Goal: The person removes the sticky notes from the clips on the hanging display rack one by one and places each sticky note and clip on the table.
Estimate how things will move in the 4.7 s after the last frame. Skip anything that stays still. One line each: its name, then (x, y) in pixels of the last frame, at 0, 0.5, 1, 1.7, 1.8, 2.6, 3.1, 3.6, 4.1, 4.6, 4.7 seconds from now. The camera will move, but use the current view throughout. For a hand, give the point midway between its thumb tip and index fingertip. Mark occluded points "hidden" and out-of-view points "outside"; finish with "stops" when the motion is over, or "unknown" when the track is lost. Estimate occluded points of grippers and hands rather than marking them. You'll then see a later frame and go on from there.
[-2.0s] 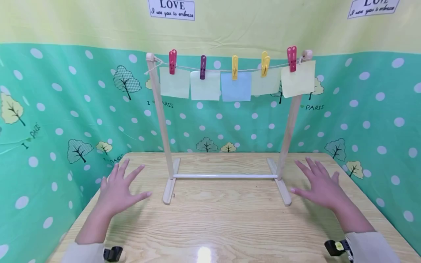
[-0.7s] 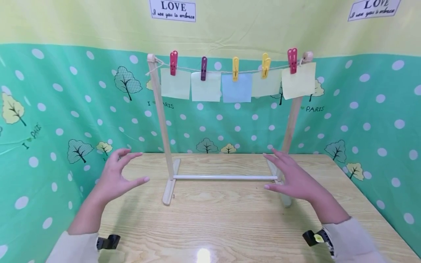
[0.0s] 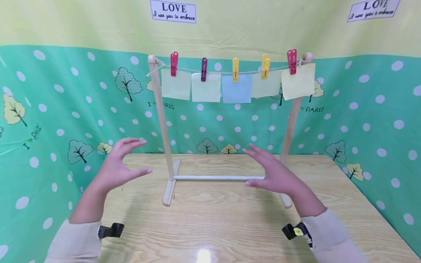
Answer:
left hand: (144, 157) (144, 151) (145, 144) (146, 136) (146, 134) (148, 108) (149, 86) (150, 69) (157, 54) (170, 50) (172, 52)
right hand: (243, 167) (236, 165) (226, 162) (209, 146) (208, 144) (193, 127) (190, 119) (183, 116) (178, 106) (180, 100) (181, 100)

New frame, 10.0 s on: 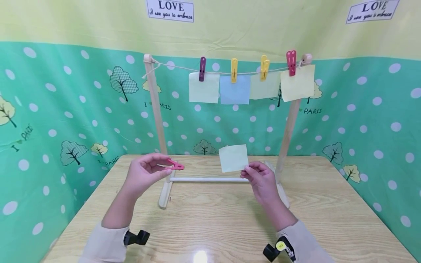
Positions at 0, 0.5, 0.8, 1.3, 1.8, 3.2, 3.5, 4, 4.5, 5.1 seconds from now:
red plastic clothespin: (175, 165) (172, 172) (168, 175) (160, 176) (148, 176) (141, 179) (144, 180) (151, 183) stops
pale green sticky note: (234, 159) (252, 163) (262, 164) (278, 164) (294, 167) (315, 173) (313, 176) (309, 180) (302, 183) (302, 183)
left hand: (166, 166) (162, 171) (157, 174) (148, 176) (137, 176) (131, 180) (135, 182) (141, 182) (142, 182) (138, 180)
right hand: (246, 168) (265, 172) (275, 173) (291, 175) (310, 178) (328, 184) (325, 185) (320, 188) (322, 191) (321, 187)

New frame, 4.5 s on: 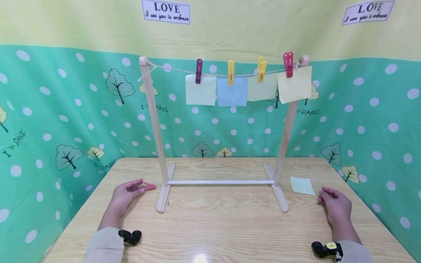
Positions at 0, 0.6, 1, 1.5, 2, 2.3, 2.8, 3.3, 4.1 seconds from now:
left hand: (139, 185) (135, 184) (134, 185) (138, 177) (145, 174) (151, 174) (165, 178) (172, 177) (175, 169)
right hand: (321, 192) (320, 188) (317, 183) (309, 180) (302, 179) (295, 181) (288, 183) (279, 185) (256, 183)

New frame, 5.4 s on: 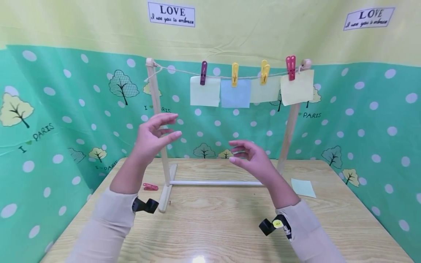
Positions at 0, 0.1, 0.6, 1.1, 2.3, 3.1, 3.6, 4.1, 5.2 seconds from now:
purple plastic clothespin: (203, 73) (203, 73) (203, 73) (203, 73) (203, 73) (204, 75) (204, 78) (203, 78) (192, 80)
pale green sticky note: (205, 91) (205, 91) (205, 91) (205, 91) (205, 91) (207, 93) (207, 94) (205, 96) (206, 106)
left hand: (175, 124) (175, 119) (175, 100) (183, 92) (197, 70) (205, 67) (207, 75) (200, 70) (188, 73)
right hand: (227, 152) (227, 149) (221, 138) (216, 131) (211, 104) (214, 104) (212, 106) (210, 108) (212, 119)

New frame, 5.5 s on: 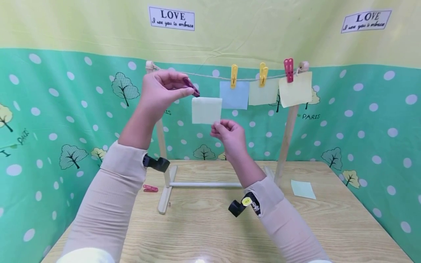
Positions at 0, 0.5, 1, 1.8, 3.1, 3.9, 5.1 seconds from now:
purple plastic clothespin: (192, 88) (192, 99) (194, 112) (189, 136) (174, 158) (163, 168) (142, 180)
pale green sticky note: (207, 110) (208, 121) (220, 128) (236, 142) (255, 153) (269, 161) (298, 171)
left hand: (188, 83) (187, 95) (187, 111) (181, 136) (164, 159) (152, 168) (132, 181)
right hand: (212, 124) (219, 129) (231, 136) (248, 149) (266, 163) (280, 171) (309, 182)

